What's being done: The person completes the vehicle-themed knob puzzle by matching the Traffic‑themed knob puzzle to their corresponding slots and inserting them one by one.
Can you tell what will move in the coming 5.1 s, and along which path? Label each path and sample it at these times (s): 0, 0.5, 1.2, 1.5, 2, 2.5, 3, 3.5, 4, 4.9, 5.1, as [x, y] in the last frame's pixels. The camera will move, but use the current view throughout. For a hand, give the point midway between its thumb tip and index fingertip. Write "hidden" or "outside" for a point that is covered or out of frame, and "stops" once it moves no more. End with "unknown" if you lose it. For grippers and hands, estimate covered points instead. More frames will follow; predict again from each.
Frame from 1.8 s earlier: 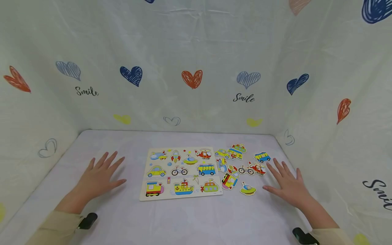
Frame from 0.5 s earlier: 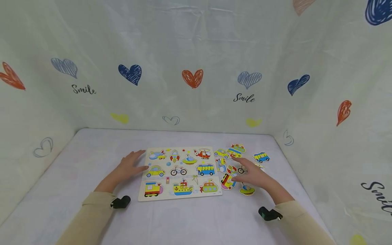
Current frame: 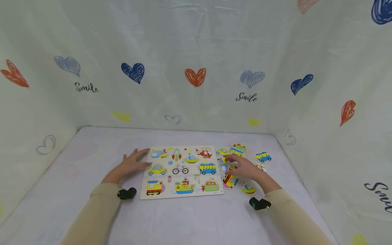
blue and yellow airplane puzzle piece: [223, 164] [223, 164] [223, 165] [222, 165] [222, 163] [209, 160] [193, 159] [180, 157] [169, 154] [157, 153] [156, 154]
right hand: [222, 166] [219, 166] [220, 165] [221, 165] [220, 163] [207, 161] [191, 159] [179, 156] [168, 153] [156, 152] [155, 154]

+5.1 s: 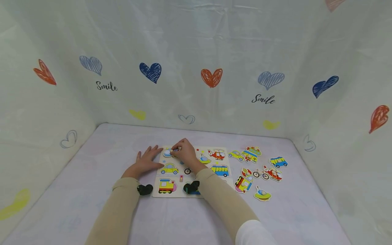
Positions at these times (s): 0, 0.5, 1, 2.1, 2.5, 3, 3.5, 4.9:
right hand: [168, 152] [168, 153] [168, 153] [174, 150] [181, 152] [196, 154] [212, 160] [244, 174]

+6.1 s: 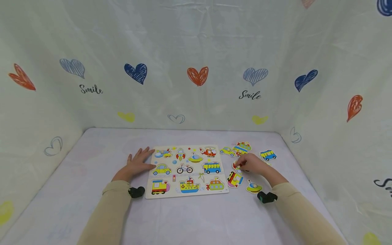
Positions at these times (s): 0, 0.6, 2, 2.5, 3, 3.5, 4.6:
rocket puzzle piece with red fins: [237, 167] [232, 164] [204, 155] [195, 153] [187, 148] [179, 153] [179, 154]
right hand: [236, 169] [231, 164] [201, 159] [192, 157] [184, 151] [177, 155] [177, 156]

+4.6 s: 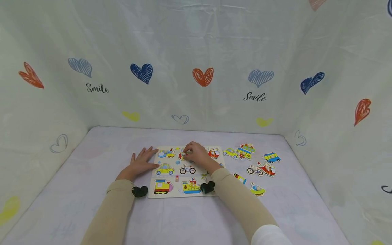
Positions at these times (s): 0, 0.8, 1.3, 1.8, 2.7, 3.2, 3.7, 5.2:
right hand: [181, 157] [180, 157] [187, 156] [200, 159] [228, 170] [242, 181] [250, 185] [254, 189]

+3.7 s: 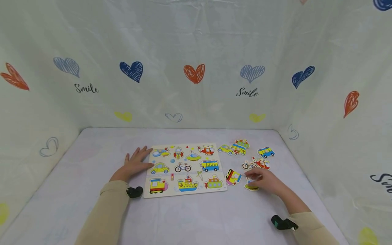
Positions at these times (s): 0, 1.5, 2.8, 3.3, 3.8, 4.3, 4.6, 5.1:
yellow and blue UFO puzzle piece: [251, 185] [251, 184] [218, 169] [205, 163] [195, 158] stops
right hand: [245, 181] [248, 184] [216, 169] [203, 163] [196, 159] [192, 156] stops

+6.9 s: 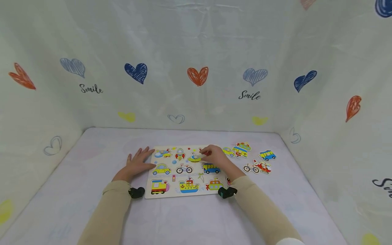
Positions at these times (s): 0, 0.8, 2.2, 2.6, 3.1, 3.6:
right hand: [198, 157] [221, 163] [265, 169] stops

